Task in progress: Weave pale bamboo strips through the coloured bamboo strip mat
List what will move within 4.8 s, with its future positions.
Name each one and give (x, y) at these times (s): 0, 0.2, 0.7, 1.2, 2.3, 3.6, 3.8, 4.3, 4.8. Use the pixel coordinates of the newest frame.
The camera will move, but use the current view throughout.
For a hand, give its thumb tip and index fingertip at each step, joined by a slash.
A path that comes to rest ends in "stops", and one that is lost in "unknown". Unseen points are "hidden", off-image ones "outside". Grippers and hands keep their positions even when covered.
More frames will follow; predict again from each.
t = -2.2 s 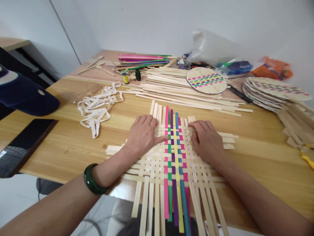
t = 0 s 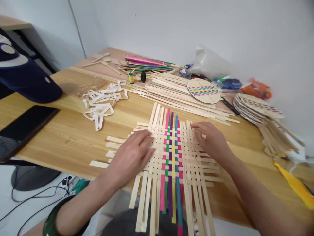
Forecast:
left hand: (153, 148)/(156, 141) (156, 138)/(158, 133) (168, 136)/(167, 129) (177, 143)/(166, 130) (178, 138)/(165, 131) (179, 138)/(168, 132) (178, 138)/(167, 130) (172, 132)/(168, 130) (177, 135)/(168, 127)
right hand: (196, 130)/(190, 127) (193, 135)/(186, 131) stops

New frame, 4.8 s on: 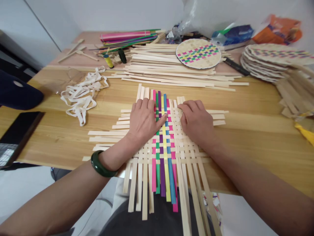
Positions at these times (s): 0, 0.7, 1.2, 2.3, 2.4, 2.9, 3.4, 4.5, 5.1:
left hand: (167, 114)/(156, 108) (168, 113)/(157, 109) (166, 114)/(157, 109) (180, 115)/(167, 109) (181, 114)/(168, 109) (179, 114)/(169, 109) (157, 121)/(157, 110) (166, 123)/(160, 110) (156, 124)/(146, 111)

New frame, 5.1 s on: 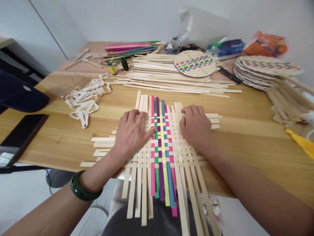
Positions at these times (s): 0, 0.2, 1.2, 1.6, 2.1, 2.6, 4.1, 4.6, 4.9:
woven bamboo mat with coloured stripes: (160, 139) (160, 139) (160, 140) (159, 142) (158, 142) (162, 136) (157, 146) (154, 146) (154, 146)
left hand: (156, 127)/(146, 115) (156, 124)/(148, 114) (195, 195)/(188, 156) (183, 176)/(185, 154) (136, 139)/(134, 126) (131, 152)/(129, 154) (146, 138)/(140, 132) (152, 138)/(145, 132) (154, 137)/(145, 132)
right hand: (184, 117)/(181, 113) (184, 117)/(181, 114) (190, 113)/(184, 108) (200, 113)/(194, 110) (184, 202)/(176, 174) (232, 154)/(218, 146) (169, 130)/(165, 131) (164, 131)/(157, 130) (163, 131)/(156, 129)

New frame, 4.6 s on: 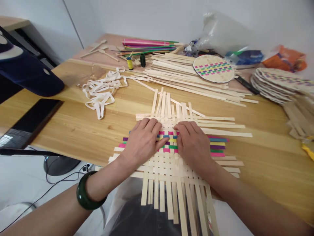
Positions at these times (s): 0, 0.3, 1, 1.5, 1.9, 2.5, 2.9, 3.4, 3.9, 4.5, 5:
left hand: (168, 137)/(160, 131) (169, 137)/(160, 131) (163, 128)/(159, 126) (148, 127)/(155, 126) (147, 127)/(154, 125) (146, 127)/(154, 126) (141, 124)/(150, 119) (148, 125)/(154, 122) (149, 124)/(154, 123) (148, 124)/(155, 124) (148, 124)/(155, 121)
right hand: (181, 132)/(174, 130) (181, 132)/(173, 129) (184, 133)/(172, 126) (183, 132)/(172, 125) (181, 133)/(172, 125) (180, 133)/(171, 124) (183, 132)/(174, 122) (181, 129)/(174, 120) (181, 129)/(171, 119) stops

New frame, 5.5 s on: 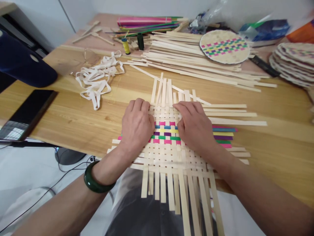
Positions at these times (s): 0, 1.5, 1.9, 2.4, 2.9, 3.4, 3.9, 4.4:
left hand: (146, 115)/(153, 111) (160, 116)/(161, 111) (160, 116)/(162, 110) (161, 116)/(162, 111) (158, 111)/(155, 106) (165, 113)/(157, 107) (163, 115)/(164, 107) (149, 107)/(155, 102)
right hand: (183, 118)/(172, 106) (181, 117)/(172, 105) (180, 118)/(172, 104) (180, 119)/(172, 105) (180, 116)/(171, 104) (178, 116)/(171, 104) (180, 116)/(172, 105) (199, 107)/(192, 97)

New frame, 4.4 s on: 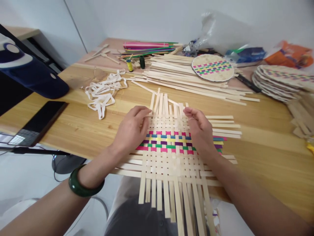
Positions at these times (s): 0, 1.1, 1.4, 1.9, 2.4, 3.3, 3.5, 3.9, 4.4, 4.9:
woven bamboo mat with coloured stripes: (168, 144) (170, 143) (170, 144) (170, 143) (174, 148) (167, 147) (171, 147) (168, 148) (172, 145) (172, 144)
left hand: (147, 118)/(152, 114) (180, 127)/(169, 116) (179, 125)/(169, 115) (173, 126)/(167, 113) (161, 172)/(160, 145) (149, 172)/(146, 147) (150, 172)/(147, 146) (147, 162)/(142, 135) (164, 148)/(151, 124) (165, 150)/(152, 123)
right hand: (190, 118)/(185, 110) (184, 123)/(174, 111) (182, 123)/(172, 111) (190, 120)/(178, 108) (222, 143)/(211, 133) (219, 158)/(213, 142) (221, 156)/(214, 142) stops

